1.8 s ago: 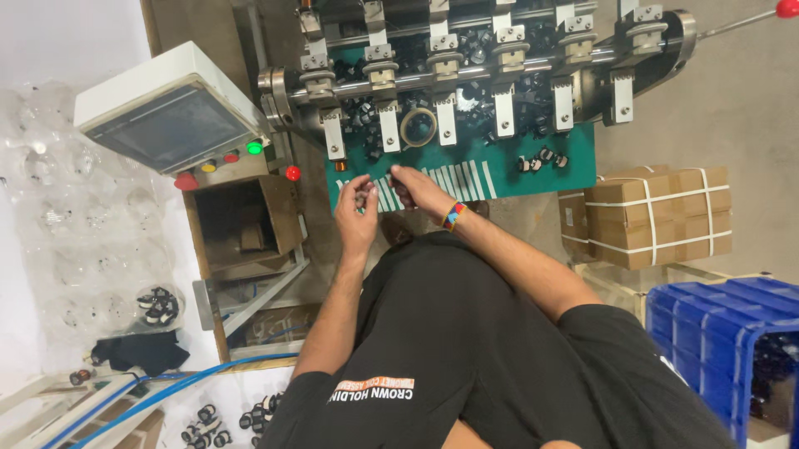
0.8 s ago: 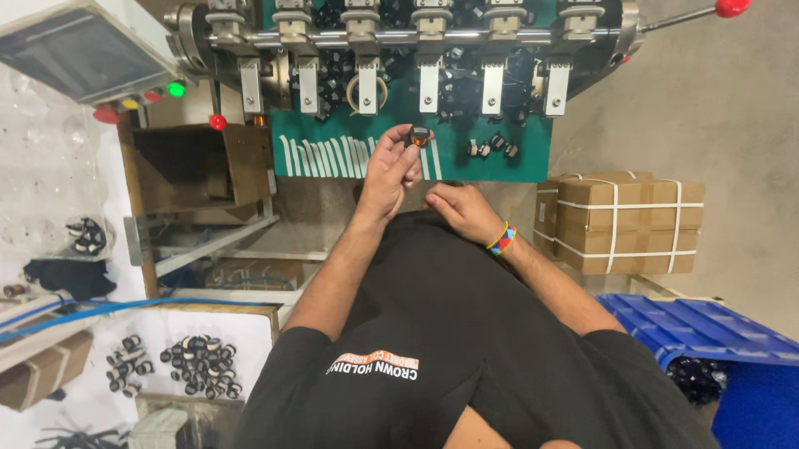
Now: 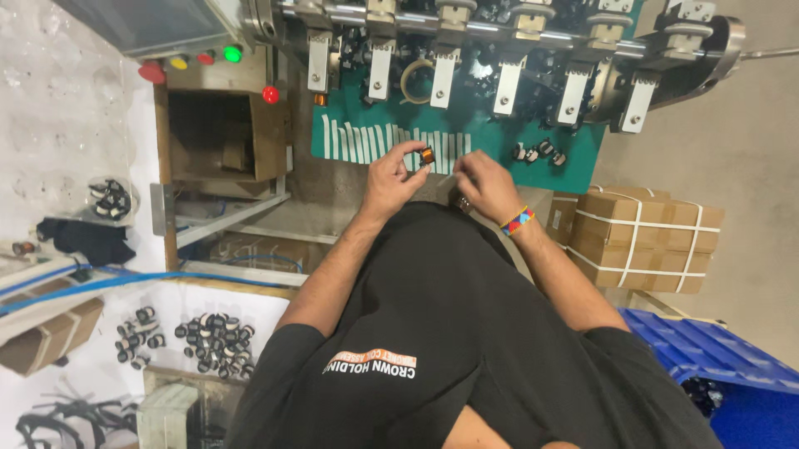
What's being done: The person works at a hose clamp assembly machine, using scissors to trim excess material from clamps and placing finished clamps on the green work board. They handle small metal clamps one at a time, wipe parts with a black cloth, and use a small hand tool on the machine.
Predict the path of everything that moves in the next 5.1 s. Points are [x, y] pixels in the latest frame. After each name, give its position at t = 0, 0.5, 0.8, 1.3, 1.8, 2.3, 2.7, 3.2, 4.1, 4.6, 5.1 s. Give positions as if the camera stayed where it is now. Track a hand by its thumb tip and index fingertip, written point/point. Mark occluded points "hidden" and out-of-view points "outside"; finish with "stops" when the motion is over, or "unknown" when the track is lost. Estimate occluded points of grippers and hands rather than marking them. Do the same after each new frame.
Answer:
copper wire coil on black bobbin: [426, 156] [446, 144] [432, 136] [473, 167] [499, 182] [512, 169] [510, 153] stops
copper wire coil on black bobbin: [320, 99] [320, 99] [320, 99] [320, 99] [320, 99] [320, 99] [320, 99] [320, 105] [431, 181] [501, 160] [481, 151]
white tape strip: [468, 145] [442, 183] [441, 154] [471, 170] [490, 181] hidden hidden hidden hidden hidden hidden
left hand: [427, 171]/[423, 145] [434, 169]/[445, 138] [432, 153]/[435, 124] [454, 170]/[472, 157] [487, 199]/[488, 144] [380, 108]/[366, 97] [294, 87]/[293, 82] [342, 137]/[351, 142] [424, 191]/[442, 171] [480, 172]/[481, 145] [458, 160]/[452, 139]
right hand: [458, 175]/[459, 170] [449, 160]/[462, 134] [450, 180]/[451, 182] [485, 162]/[489, 155] [504, 176]/[504, 169] [503, 164]/[507, 152] [450, 169]/[454, 153] [333, 92]/[325, 105] [448, 167]/[443, 199] [505, 184]/[498, 186] [483, 204]/[476, 204]

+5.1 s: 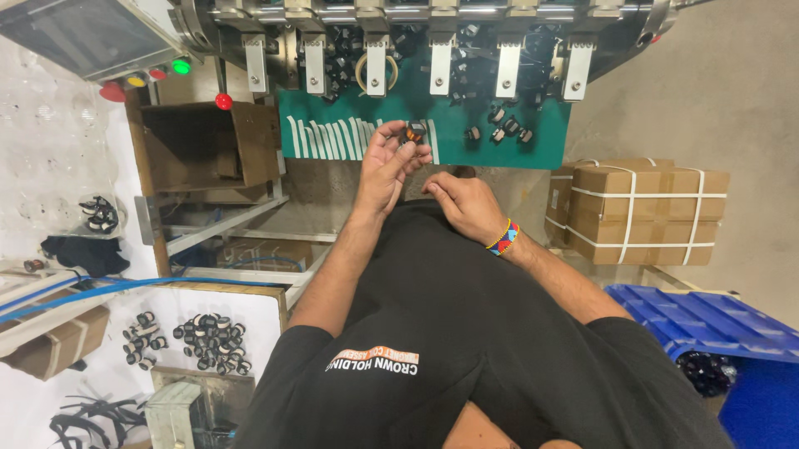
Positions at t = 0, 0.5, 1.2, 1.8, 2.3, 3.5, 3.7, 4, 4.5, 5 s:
copper wire coil on black bobbin: [412, 133] [349, 123] [370, 126] [371, 153] [394, 149] [320, 168] [311, 165] [360, 174] [511, 152] hidden
white tape strip: [433, 141] [433, 141] [433, 141] [433, 141] [419, 147] [371, 170] [366, 165] hidden hidden hidden
left hand: [409, 145]/[403, 125] [367, 134]/[362, 121] [384, 137]/[384, 121] [389, 164]/[373, 140] [409, 159]/[409, 131] [355, 184]/[350, 130] [356, 178]/[336, 123] [388, 165]/[389, 136] [416, 159]/[400, 132] [469, 118]/[477, 62]
right hand: [434, 188]/[428, 188] [393, 186]/[390, 185] [410, 163]/[412, 157] [414, 157]/[413, 152] [424, 161]/[429, 132] [366, 166]/[370, 160] [360, 164]/[357, 157] [382, 182]/[378, 163] [504, 149]/[512, 138] [500, 234]/[506, 223]

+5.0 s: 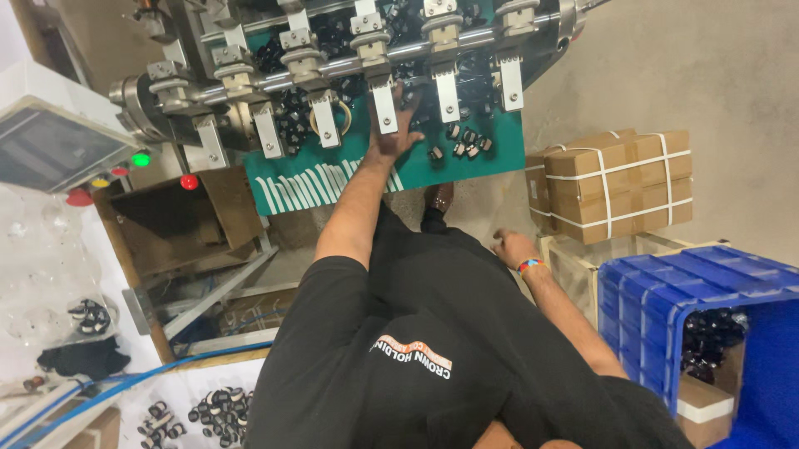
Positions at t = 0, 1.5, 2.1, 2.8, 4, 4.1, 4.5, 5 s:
handful of black plastic bobbins: [406, 100] [381, 161] [330, 170] [335, 196] [421, 190] [420, 189] [425, 169] [422, 169]
empty black plastic bobbin: hidden hidden hidden [371, 166] [510, 116] stops
left hand: [426, 140]/[421, 88] [371, 123]/[400, 138] [332, 128]/[350, 129] [344, 176]/[353, 179] [425, 177]/[426, 170] [427, 177]/[428, 172] [438, 175]/[429, 157] [430, 178]/[429, 151]
right hand: [484, 241]/[487, 229] [432, 199]/[436, 188] [382, 181]/[387, 167] [381, 163]/[385, 144] [500, 117]/[494, 115] [503, 118]/[497, 115] [497, 121]/[486, 127] [442, 155]/[426, 157]

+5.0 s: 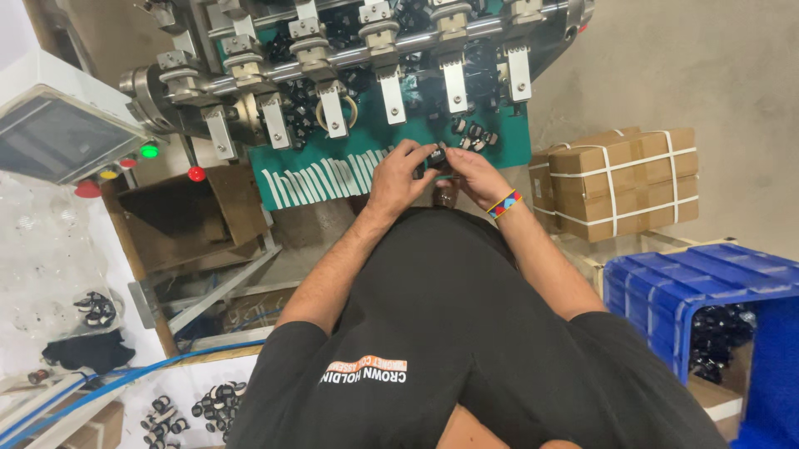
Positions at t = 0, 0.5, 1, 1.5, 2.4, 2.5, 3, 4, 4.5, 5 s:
handful of black plastic bobbins: [427, 162] [392, 172] [401, 162] [385, 166] [347, 177] [347, 174] [332, 210] [298, 211] [290, 194] [283, 184]
empty black plastic bobbin: [438, 157] [460, 121] stops
empty black plastic bobbin: hidden hidden hidden [407, 155] [395, 132] stops
empty black plastic bobbin: hidden hidden hidden hidden hidden [341, 167] [339, 144] stops
left hand: [435, 171]/[434, 144] [404, 159]/[408, 147] [422, 161]/[413, 141] [408, 165]/[393, 141] [362, 176]/[351, 158] [361, 175]/[352, 155] [337, 181]/[343, 183] [297, 174]/[304, 166] [299, 185]/[292, 171] [284, 191]/[269, 166]
right hand: [447, 149]/[431, 151] [461, 120]/[455, 118] [443, 135]/[426, 145] [409, 151]/[406, 144] [389, 151]/[384, 148] [363, 168]/[359, 159] [361, 141]/[361, 139] [318, 158]/[318, 154] [319, 155]/[323, 152] [296, 183]/[296, 174]

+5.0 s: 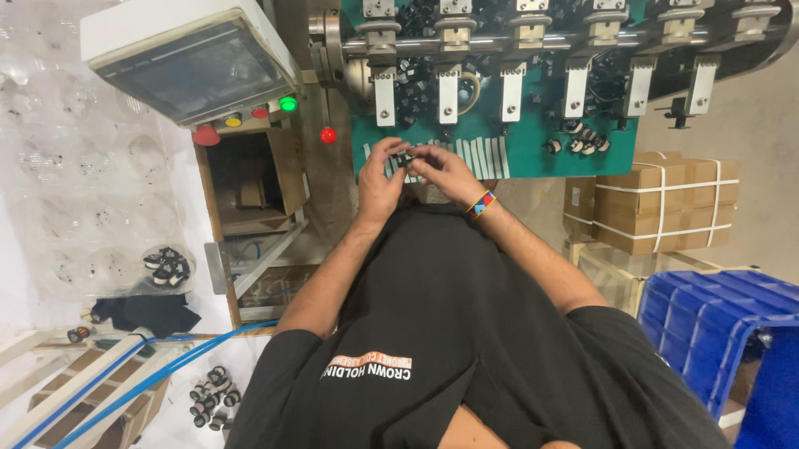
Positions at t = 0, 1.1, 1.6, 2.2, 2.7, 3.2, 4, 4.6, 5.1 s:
bunch of taped coils: [586, 140] [586, 140] [587, 146] [577, 136] [581, 141] [589, 132] [418, 248] [239, 375] outside
left hand: [404, 167]/[398, 138] [383, 155]/[382, 154] [377, 221]/[360, 233] [429, 217]/[416, 222] [426, 257]/[421, 274] [427, 251]/[418, 262] [392, 285]/[387, 286] [356, 316]/[354, 303] [318, 315]/[317, 308]
right hand: [416, 159]/[411, 150] [392, 159]/[393, 147] [550, 149]/[581, 123] [542, 146]/[548, 119] [540, 156]/[539, 134] [542, 140]/[547, 120] [405, 213]/[401, 206] [258, 278]/[261, 267] [106, 294]/[77, 287]

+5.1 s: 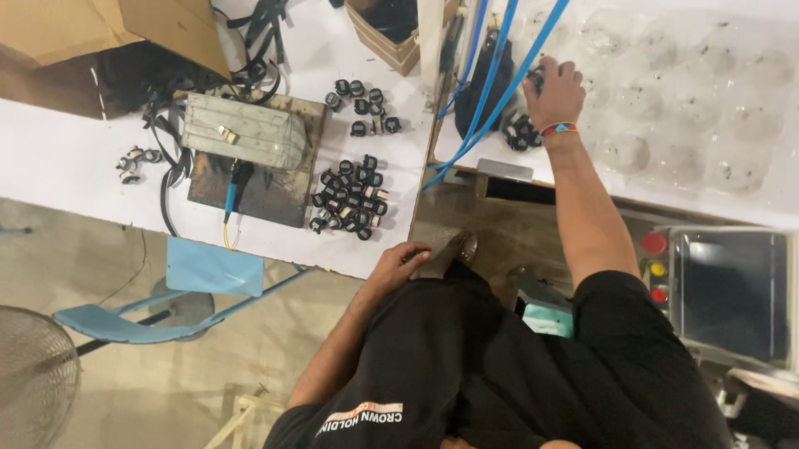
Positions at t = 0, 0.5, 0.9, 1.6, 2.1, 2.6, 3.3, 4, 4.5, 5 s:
bunch of taped coils: [539, 79] [481, 114] [428, 146] stops
black cloth: [483, 85] [483, 85] [480, 93] [447, 241] [481, 258] [477, 258] [436, 253] [380, 222] [414, 248] [404, 159]
left hand: [426, 256]/[428, 249] [431, 247]/[430, 243] [432, 234]/[434, 229] [437, 221]/[468, 189] [450, 293]/[489, 236] [463, 316]/[479, 289] [430, 273]/[411, 207] [368, 215]/[359, 187] [415, 259]/[425, 256] [415, 139]/[416, 138]
right hand: [521, 77]/[539, 56] [479, 70]/[519, 30] [493, 75]/[497, 76] [441, 257]/[459, 223] [434, 258]/[480, 219] [484, 254]/[491, 237] [412, 263]/[420, 233] [391, 264]/[386, 236] [414, 247]/[417, 227] [454, 303]/[459, 283]

